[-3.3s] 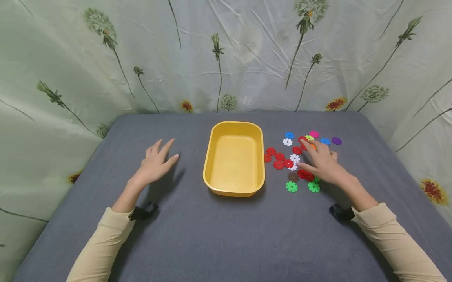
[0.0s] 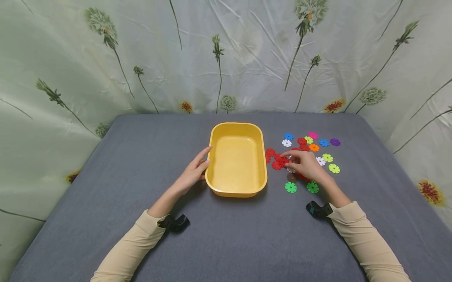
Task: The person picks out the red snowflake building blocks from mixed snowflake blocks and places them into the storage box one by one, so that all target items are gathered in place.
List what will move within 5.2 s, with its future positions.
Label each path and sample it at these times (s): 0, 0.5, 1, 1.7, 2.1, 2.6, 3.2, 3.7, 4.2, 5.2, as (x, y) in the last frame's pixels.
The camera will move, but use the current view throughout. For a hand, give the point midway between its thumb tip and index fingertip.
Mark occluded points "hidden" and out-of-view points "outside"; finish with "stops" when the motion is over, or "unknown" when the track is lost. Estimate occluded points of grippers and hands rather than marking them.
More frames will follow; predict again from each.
red snowflake block: (283, 161) (284, 159) (284, 152) (278, 144) (274, 143) (269, 141) (259, 140) (251, 141) (247, 140) (239, 142)
right hand: (282, 162) (282, 160) (283, 152) (277, 145) (273, 143) (267, 141) (258, 139) (248, 140) (244, 139) (237, 141)

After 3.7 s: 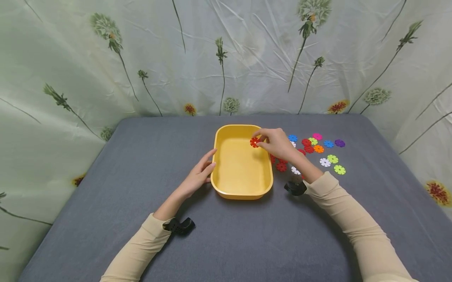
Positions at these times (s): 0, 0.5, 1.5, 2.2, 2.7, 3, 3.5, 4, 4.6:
red snowflake block: (255, 143) (251, 142) (243, 144) (240, 146) (236, 147) stops
right hand: (252, 141) (248, 141) (241, 142) (238, 144) (233, 147) (233, 146) (233, 146) (235, 150) (234, 151)

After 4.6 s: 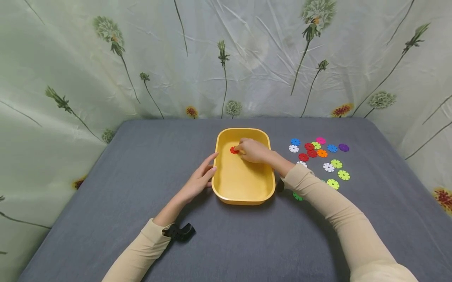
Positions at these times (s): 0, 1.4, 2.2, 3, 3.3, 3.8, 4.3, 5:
right hand: (235, 155) (243, 147) (256, 143) (274, 145) (278, 149) (285, 155) (285, 164) (285, 166)

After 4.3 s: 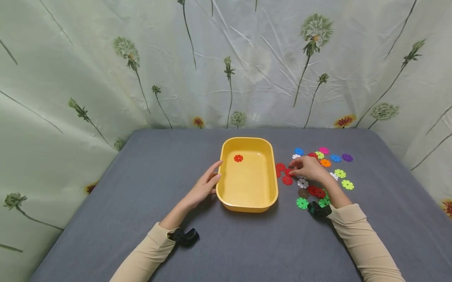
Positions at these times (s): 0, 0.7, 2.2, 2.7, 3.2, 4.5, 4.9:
red snowflake block: (289, 172) (288, 172) (289, 171) (288, 169) (285, 165) (272, 159) (264, 157)
right hand: (289, 172) (289, 173) (288, 170) (287, 168) (286, 164) (272, 157) (265, 156)

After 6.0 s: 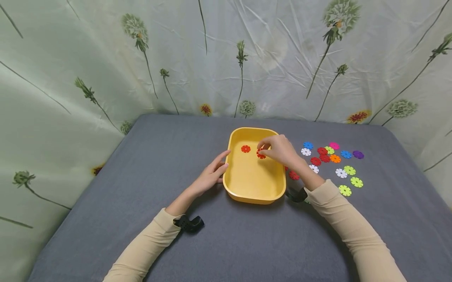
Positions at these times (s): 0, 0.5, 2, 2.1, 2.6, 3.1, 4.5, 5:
red snowflake block: (261, 154) (256, 156) (250, 160) (250, 160) (249, 160) (247, 159) stops
right hand: (258, 151) (253, 154) (246, 156) (247, 156) (251, 161) (248, 163) (251, 155) (258, 151)

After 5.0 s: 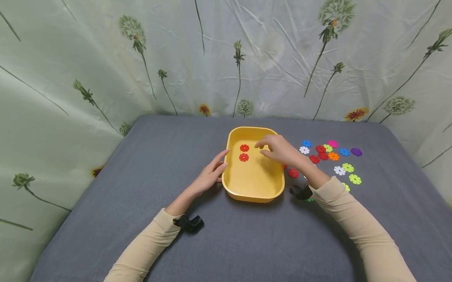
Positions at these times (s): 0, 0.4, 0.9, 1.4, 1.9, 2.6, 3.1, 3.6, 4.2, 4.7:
right hand: (257, 150) (264, 148) (273, 144) (280, 145) (285, 148) (287, 155) stops

